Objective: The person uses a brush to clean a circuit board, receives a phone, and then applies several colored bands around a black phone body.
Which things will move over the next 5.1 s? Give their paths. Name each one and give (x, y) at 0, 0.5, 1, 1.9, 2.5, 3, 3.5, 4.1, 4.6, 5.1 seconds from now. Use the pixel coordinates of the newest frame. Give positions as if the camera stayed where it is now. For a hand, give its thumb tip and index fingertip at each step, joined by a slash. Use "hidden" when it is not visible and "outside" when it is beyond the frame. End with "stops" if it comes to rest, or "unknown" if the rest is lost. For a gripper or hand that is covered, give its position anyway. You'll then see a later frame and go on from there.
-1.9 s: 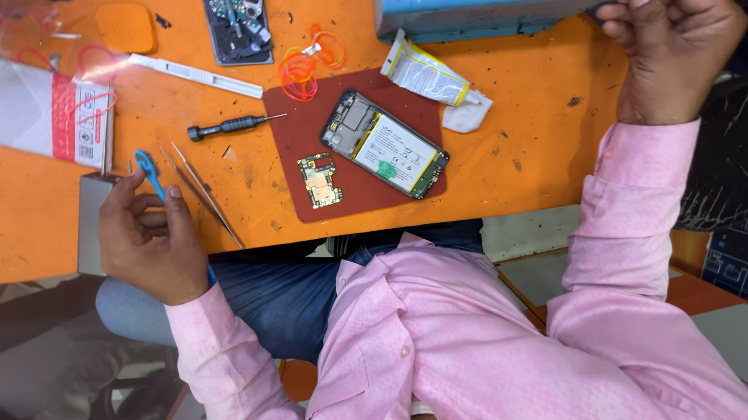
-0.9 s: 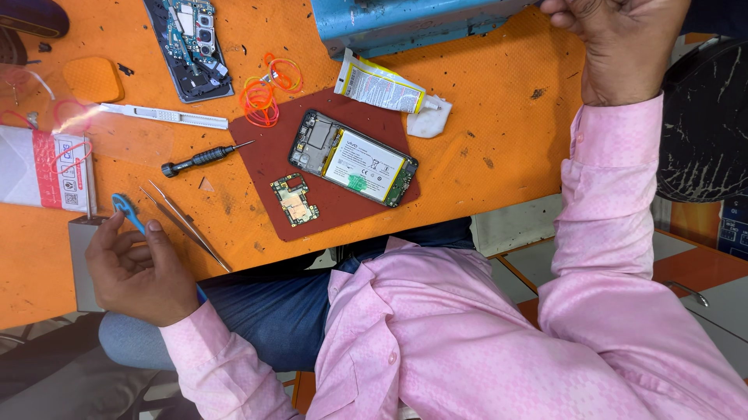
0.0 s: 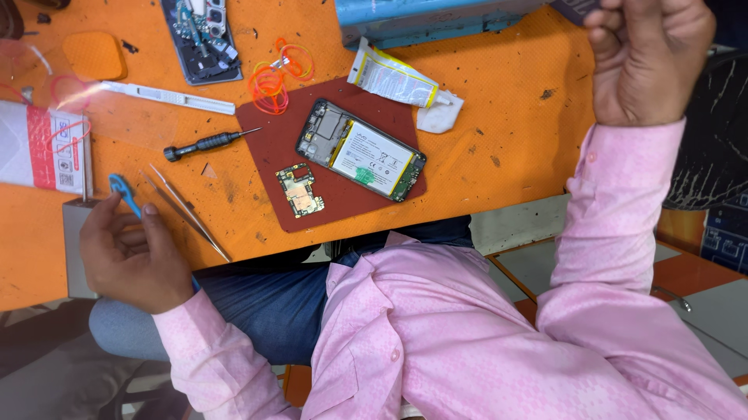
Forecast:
blue toothbrush: (151, 226) (173, 182) (143, 246) stops
black phone wrapped in colored rubber bands: hidden hidden hidden outside outside (125, 399) (214, 257) (273, 227) (275, 241) (277, 267)
left hand: (148, 213)/(116, 200) (180, 162)/(151, 142) (318, 214)/(280, 184) (337, 225)/(328, 206) (153, 404)/(133, 398) outside/(148, 399) (229, 260)/(215, 255) (244, 267)/(230, 264) (246, 270)/(231, 267) (252, 271)/(230, 265)

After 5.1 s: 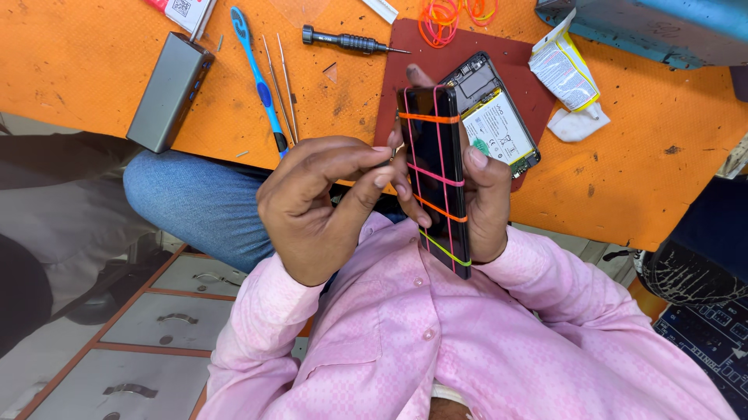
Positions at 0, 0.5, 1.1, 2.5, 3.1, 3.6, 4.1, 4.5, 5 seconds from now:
black phone wrapped in colored rubber bands: (436, 178) (453, 167) (472, 126) (491, 125) (494, 129) (489, 125) (475, 136) (477, 135) (485, 133)
left hand: (383, 171)/(374, 153) (378, 170)/(355, 154) (404, 225)/(391, 211) (408, 250)/(425, 223) (395, 234)/(398, 208) (395, 227)/(398, 204) (430, 248)/(430, 224) (428, 255)/(434, 231) (413, 277)/(435, 252)
right hand: (478, 145)/(422, 80) (518, 137)/(424, 90) (546, 81)/(452, 71) (562, 93)/(504, 55) (566, 88)/(507, 58) (558, 87)/(489, 54) (531, 97)/(457, 71) (532, 96)/(461, 72) (542, 95)/(470, 71)

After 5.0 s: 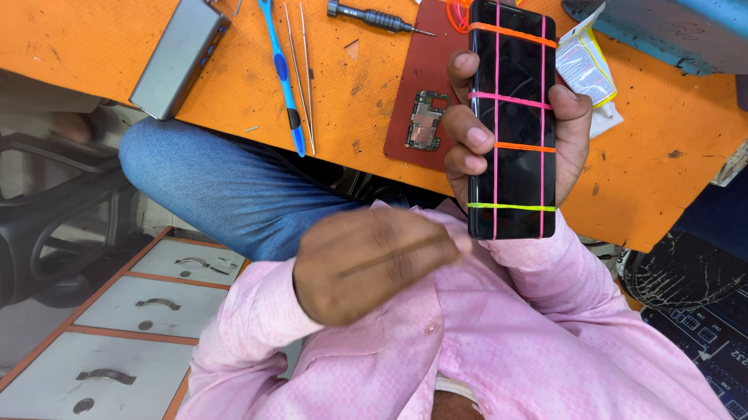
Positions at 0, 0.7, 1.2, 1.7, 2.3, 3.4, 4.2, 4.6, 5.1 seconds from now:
black phone wrapped in colored rubber bands: (512, 121) (488, 135) (473, 162) (470, 160) (473, 156) (497, 131) (505, 136) stops
left hand: (430, 265)/(458, 239) (421, 232)/(425, 214) (425, 221)/(427, 199) (428, 218)/(449, 192) (415, 255)/(444, 229) (436, 236)/(446, 212) (434, 228)/(452, 207) (429, 225)/(438, 206) (424, 237)/(446, 210)
right hand: (566, 88)/(494, 59) (526, 108)/(470, 78) (493, 128)/(462, 99) (485, 127)/(456, 95) (488, 121)/(460, 90) (523, 102)/(495, 71) (583, 88)/(506, 77) (588, 89)/(516, 74) (582, 87)/(504, 75)

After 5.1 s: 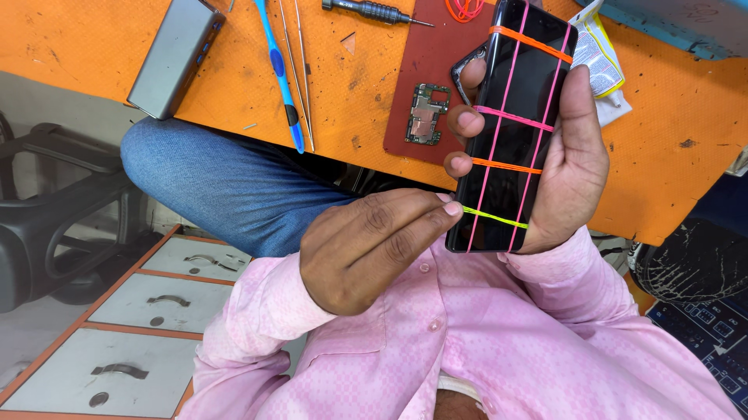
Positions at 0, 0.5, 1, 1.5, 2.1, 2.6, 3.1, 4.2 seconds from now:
black phone wrapped in colored rubber bands: (512, 126) (522, 126) (526, 127) (523, 134) (510, 146) (508, 149) (505, 159) (508, 158)
left hand: (427, 234)/(448, 206) (422, 270)/(450, 245) (425, 265)/(439, 240) (450, 235)/(443, 218) (444, 179)/(432, 167) (452, 204)/(440, 187) (422, 194)/(453, 167) (424, 210)/(455, 180)
right hand: (592, 75)/(509, 64) (603, 76)/(525, 63) (611, 75)/(522, 62) (605, 79)/(512, 62) (597, 82)/(527, 27) (591, 82)/(515, 41) (579, 90)/(484, 70) (580, 91)/(489, 75)

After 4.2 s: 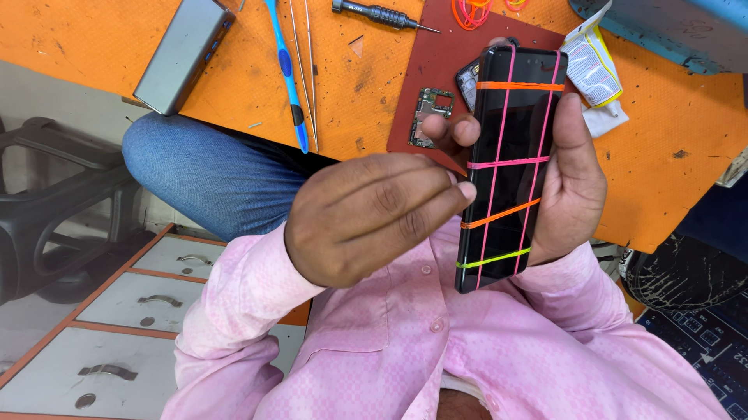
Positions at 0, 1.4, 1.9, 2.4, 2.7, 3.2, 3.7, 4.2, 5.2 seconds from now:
black phone wrapped in colored rubber bands: (510, 166) (511, 158) (512, 154) (506, 155) (508, 156) (502, 179) (504, 181) (501, 189) (487, 206)
left hand: (428, 214)/(461, 185) (441, 227)/(452, 201) (444, 204)/(450, 183) (423, 223)/(453, 198) (418, 255)/(441, 237) (444, 185)/(446, 164) (444, 190)/(449, 169) (443, 200)/(448, 182) (434, 190)/(461, 154)
right hand: (580, 102)/(493, 84) (589, 102)/(496, 98) (590, 101)/(504, 100) (580, 98)/(492, 89) (577, 101)/(497, 100) (568, 125)/(491, 125) (583, 131)/(534, 77) (574, 135)/(519, 91) (516, 159)/(477, 134)

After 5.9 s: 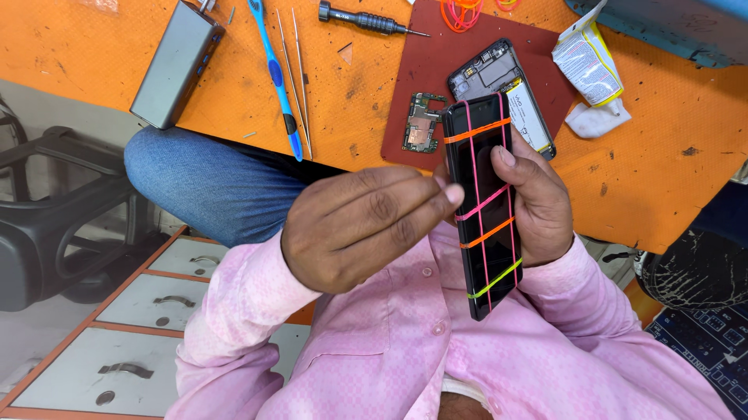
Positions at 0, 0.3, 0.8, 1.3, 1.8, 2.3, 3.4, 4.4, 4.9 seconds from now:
black phone wrapped in colored rubber bands: (483, 204) (479, 205) (486, 200) (486, 200) (496, 193) (493, 193) (480, 194) (490, 197) (474, 207)
left hand: (421, 219)/(449, 185) (420, 206)/(443, 172) (423, 229)/(457, 203) (421, 225)/(452, 193) (431, 226)/(449, 200) (424, 234)/(446, 201) (438, 207)/(440, 178) (431, 250)/(448, 230) (417, 159)/(410, 145)
right hand: (505, 149)/(465, 128) (503, 151)/(460, 131) (508, 146)/(468, 134) (509, 146)/(469, 129) (525, 147)/(489, 100) (523, 145)/(487, 109) (498, 151)/(512, 80) (510, 151)/(514, 82) (487, 178)/(509, 100)

